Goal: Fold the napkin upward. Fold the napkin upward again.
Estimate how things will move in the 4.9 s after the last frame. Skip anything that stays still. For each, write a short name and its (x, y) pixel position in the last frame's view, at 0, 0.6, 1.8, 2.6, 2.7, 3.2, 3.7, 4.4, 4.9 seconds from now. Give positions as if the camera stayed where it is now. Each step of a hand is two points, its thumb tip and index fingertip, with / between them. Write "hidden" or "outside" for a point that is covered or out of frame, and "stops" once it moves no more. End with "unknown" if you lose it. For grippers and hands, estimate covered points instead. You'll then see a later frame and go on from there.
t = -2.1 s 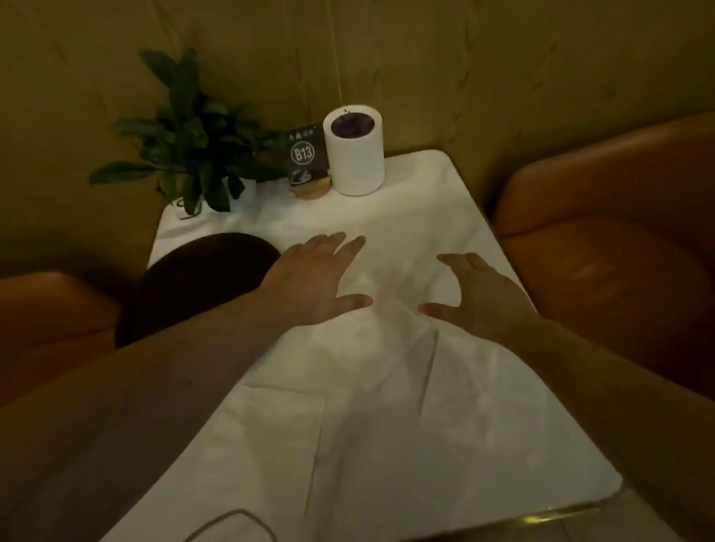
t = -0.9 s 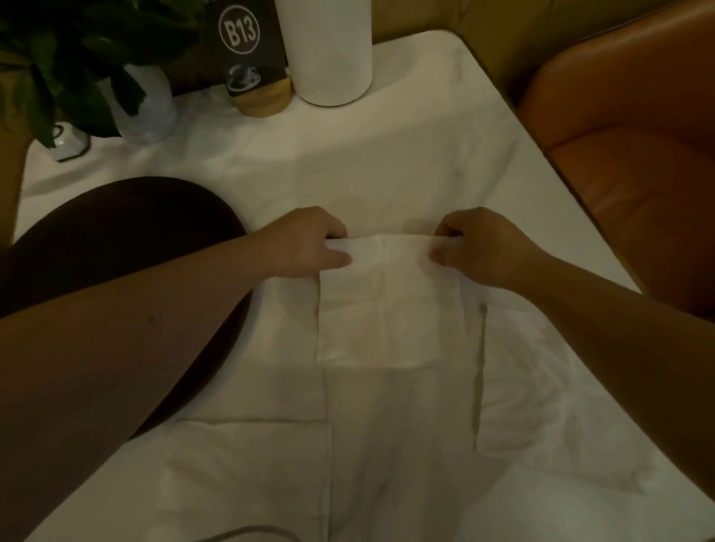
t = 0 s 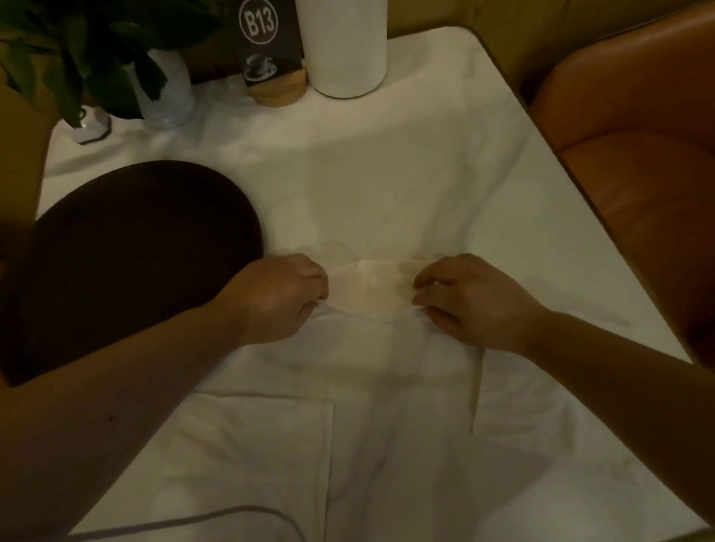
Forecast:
white paper napkin: (370, 288) (414, 294) (414, 294) (414, 294) (414, 294) (414, 294) (414, 294) hidden hidden
white paper napkin: (542, 400) (542, 400) (574, 356) (569, 370) (570, 370) (580, 366) (469, 282) (351, 280) (361, 282)
left hand: (312, 301)/(314, 302) (393, 284)/(385, 245) (518, 297)/(517, 291) (534, 349)/(520, 324) (523, 342)/(523, 307) (502, 339)/(505, 332) (394, 254)/(391, 256) (304, 251)/(295, 251) (310, 263)/(302, 247)
right hand: (429, 312)/(424, 307) (503, 299)/(498, 262) (628, 318)/(631, 312) (632, 378)/(627, 361) (628, 362)/(629, 338) (622, 359)/(642, 362) (529, 270)/(538, 282) (404, 266)/(418, 268) (410, 259)/(423, 245)

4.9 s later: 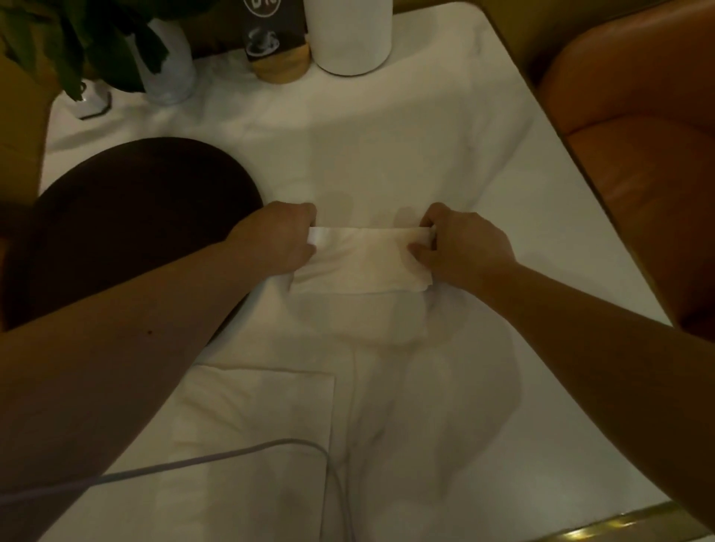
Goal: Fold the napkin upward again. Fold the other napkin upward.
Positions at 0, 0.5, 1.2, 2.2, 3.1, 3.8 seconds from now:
white paper napkin: (363, 259) (293, 316) stops
white paper napkin: (246, 449) (246, 449) (246, 449) (282, 395) (300, 402) (332, 332)
left hand: (313, 242)/(305, 226) (265, 281)/(249, 255) (235, 400)/(250, 352) (221, 395)/(214, 393) (242, 428)/(228, 391) (250, 324)/(241, 329)
right hand: (412, 239)/(425, 226) (316, 276)/(325, 238) (291, 405)/(306, 360) (301, 361)/(303, 357) (321, 391)/(312, 348) (384, 318)/(399, 318)

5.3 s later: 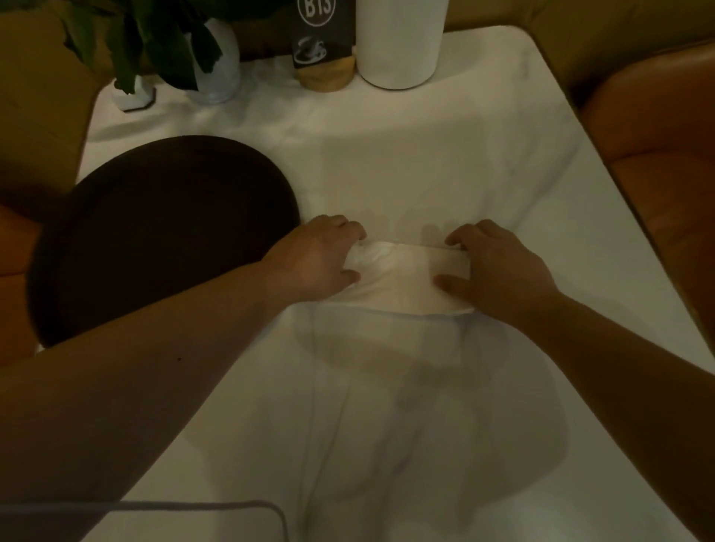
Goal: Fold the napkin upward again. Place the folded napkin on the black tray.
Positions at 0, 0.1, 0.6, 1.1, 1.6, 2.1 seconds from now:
white paper napkin: (400, 277) (401, 278) (402, 288) (396, 257) (266, 265) (170, 304)
left hand: (362, 270)/(364, 230) (362, 273)/(365, 232) (367, 275)/(366, 255) (342, 241)/(347, 223) (196, 260)/(202, 235) (110, 304)/(104, 295)
right hand: (436, 277)/(448, 240) (435, 277)/(446, 245) (444, 283)/(452, 263) (445, 244)/(444, 237) (317, 241)/(324, 233) (208, 274)/(225, 257)

